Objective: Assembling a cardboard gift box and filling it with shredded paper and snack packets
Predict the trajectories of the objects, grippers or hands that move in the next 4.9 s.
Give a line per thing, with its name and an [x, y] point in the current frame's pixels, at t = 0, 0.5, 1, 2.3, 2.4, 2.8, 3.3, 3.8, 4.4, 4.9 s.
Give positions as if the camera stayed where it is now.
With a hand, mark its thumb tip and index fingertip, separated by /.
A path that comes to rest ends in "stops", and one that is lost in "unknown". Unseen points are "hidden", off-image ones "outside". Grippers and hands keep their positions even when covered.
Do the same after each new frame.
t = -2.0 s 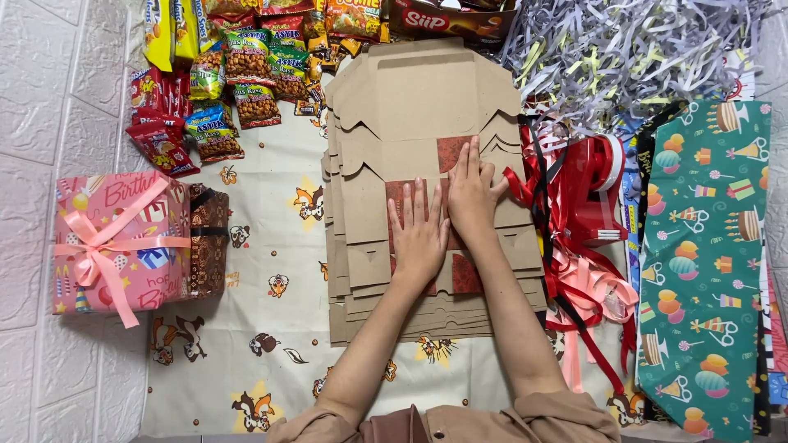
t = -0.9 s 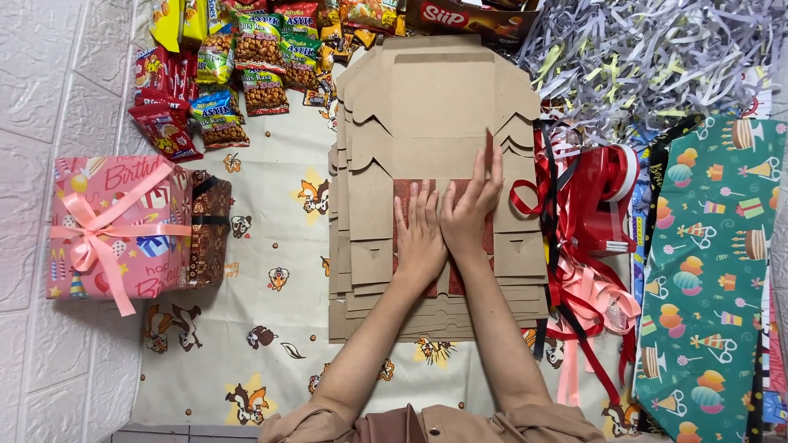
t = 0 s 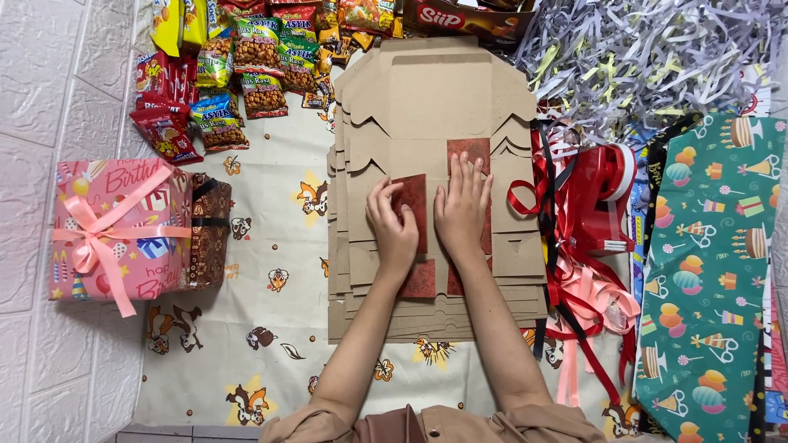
left hand: [405, 209]/[403, 184] [418, 206]/[408, 180] [423, 175]/[405, 141] [447, 209]/[452, 182] [452, 214]/[455, 184] [450, 221]/[461, 195] [450, 220]/[455, 199] [450, 220]/[446, 180] stops
right hand: [439, 189]/[453, 155] [437, 188]/[450, 154] [436, 185]/[449, 152] [483, 165]/[508, 135] [486, 161]/[523, 133] [490, 161]/[540, 135] [475, 162]/[472, 129] [461, 166]/[461, 137] [469, 145]/[469, 112] [460, 133]/[468, 100]

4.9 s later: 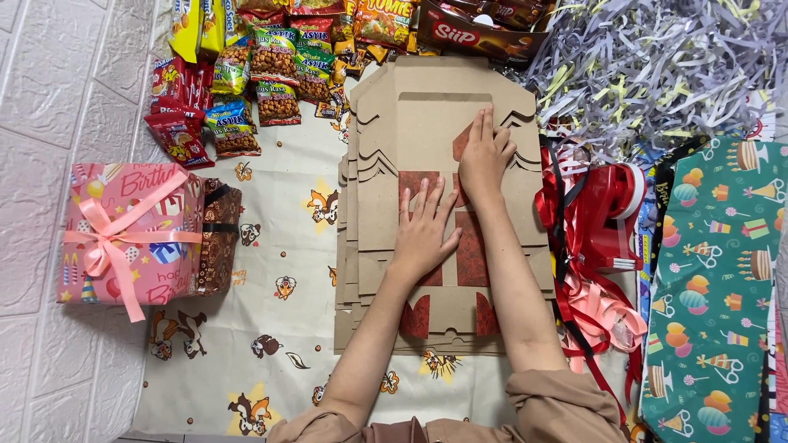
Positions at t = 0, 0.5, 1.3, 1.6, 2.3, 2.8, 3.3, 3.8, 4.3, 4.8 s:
left hand: [460, 229]/[457, 191] [455, 228]/[450, 196] [440, 179]/[437, 177] [426, 184]/[420, 165] [428, 183]/[426, 162] [444, 160]/[418, 130] [443, 161]/[418, 131] [441, 158]/[417, 132] [428, 137]/[418, 125] [428, 136]/[418, 124]
right hand: [472, 144]/[481, 112] [465, 167]/[476, 139] stops

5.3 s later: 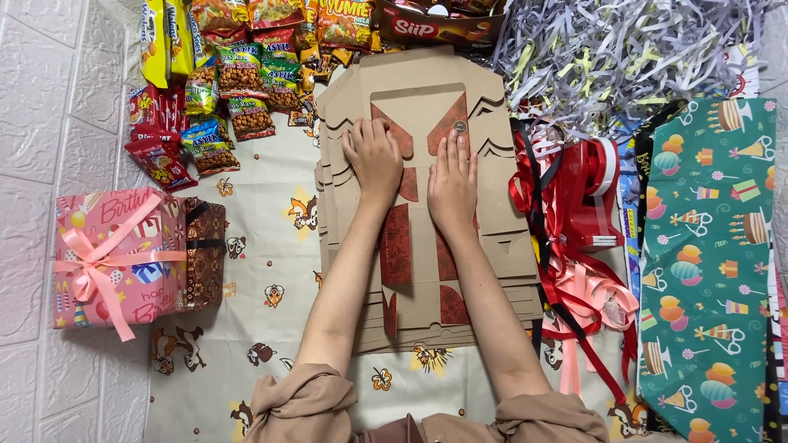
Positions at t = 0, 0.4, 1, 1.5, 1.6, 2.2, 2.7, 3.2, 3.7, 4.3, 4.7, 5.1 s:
red patterned cardboard box blank: [422, 208] [421, 209] [420, 210] [421, 211] [422, 211] [417, 209] [420, 206] [444, 221] [417, 239] [425, 215] [415, 208] [416, 210]
left hand: [391, 134]/[385, 127] [384, 137]/[383, 119] [352, 174]/[356, 147] [388, 188]/[375, 177] [387, 188]/[374, 174] [380, 190]/[367, 168] [375, 184]/[351, 159] [386, 220]/[365, 191] [340, 225]/[326, 220] [376, 188]/[383, 182] [370, 188]/[355, 166] [404, 188]/[378, 159]
right hand: [434, 167]/[444, 138] [434, 166]/[444, 138] [435, 166]/[445, 139] [441, 169]/[443, 142] [444, 170]/[446, 142] [445, 180]/[457, 148] [451, 182]/[474, 138] [504, 214]/[542, 169] [488, 215]/[509, 178] [473, 163]/[492, 154] [441, 171]/[442, 145] [420, 183]/[436, 153]

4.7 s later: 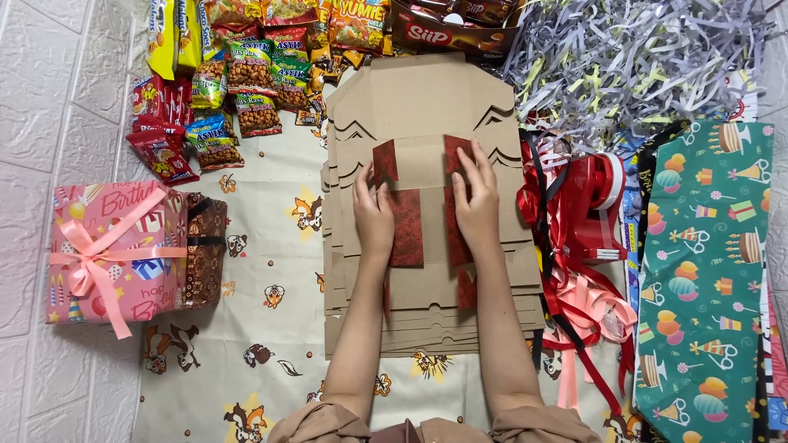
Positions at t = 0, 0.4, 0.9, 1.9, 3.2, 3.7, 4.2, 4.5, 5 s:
left hand: [382, 187]/[368, 165] [415, 188]/[390, 159] stops
right hand: [457, 173]/[459, 147] [432, 184]/[448, 155] stops

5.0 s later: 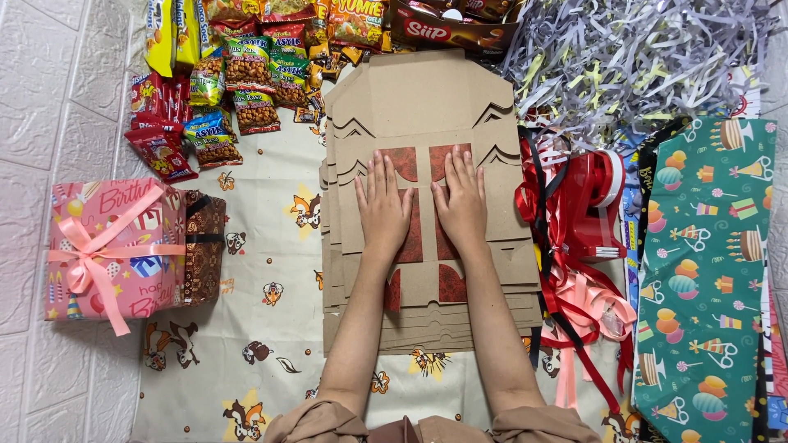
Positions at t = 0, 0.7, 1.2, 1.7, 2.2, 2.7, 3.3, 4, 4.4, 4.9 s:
red patterned cardboard box blank: [425, 210] [425, 211] [424, 208] [425, 206] [425, 208] [425, 217] [424, 224] [429, 197] [430, 199] [425, 195]
left hand: [413, 188]/[387, 158] [426, 200]/[406, 170] [426, 199]/[409, 168] [423, 198]/[408, 167] [424, 198]/[408, 169] [408, 202]/[399, 176] [380, 244]/[369, 219] [394, 229]/[382, 201] [414, 234]/[405, 205] [372, 227]/[376, 211]

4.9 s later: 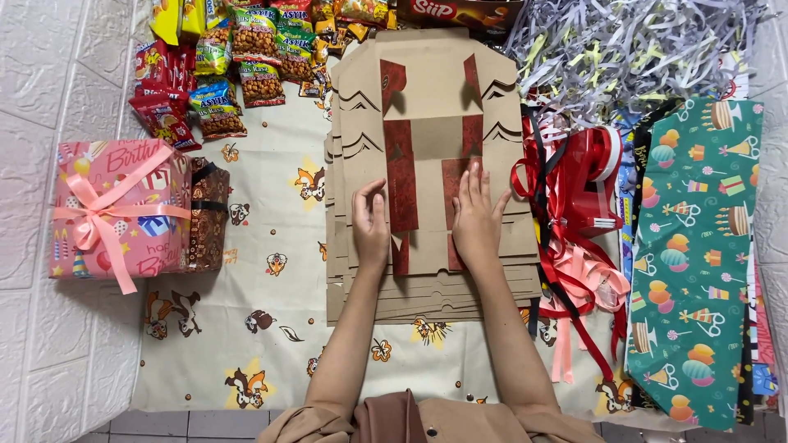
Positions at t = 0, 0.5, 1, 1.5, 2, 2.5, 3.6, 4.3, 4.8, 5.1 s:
red patterned cardboard box blank: [431, 166] [424, 158] [429, 165] [428, 160] [428, 161] [430, 160] [453, 159] [450, 159] [449, 156] [446, 153]
left hand: [379, 196]/[383, 181] [379, 196]/[373, 179] [361, 200]/[359, 189] [371, 199]/[371, 194] [376, 200]/[377, 198] [375, 200]/[377, 197] [412, 218]/[415, 210] [386, 209]/[411, 207] [418, 213]/[397, 183] [413, 213]/[398, 177]
right hand: [454, 198]/[465, 172] [403, 213]/[395, 194] [396, 298]/[386, 202] [399, 236]/[387, 219] [391, 236]/[379, 216] [392, 232]/[389, 204] [414, 224]/[423, 195] [415, 219]/[425, 190] [487, 205]/[498, 179] [475, 221]/[504, 174]

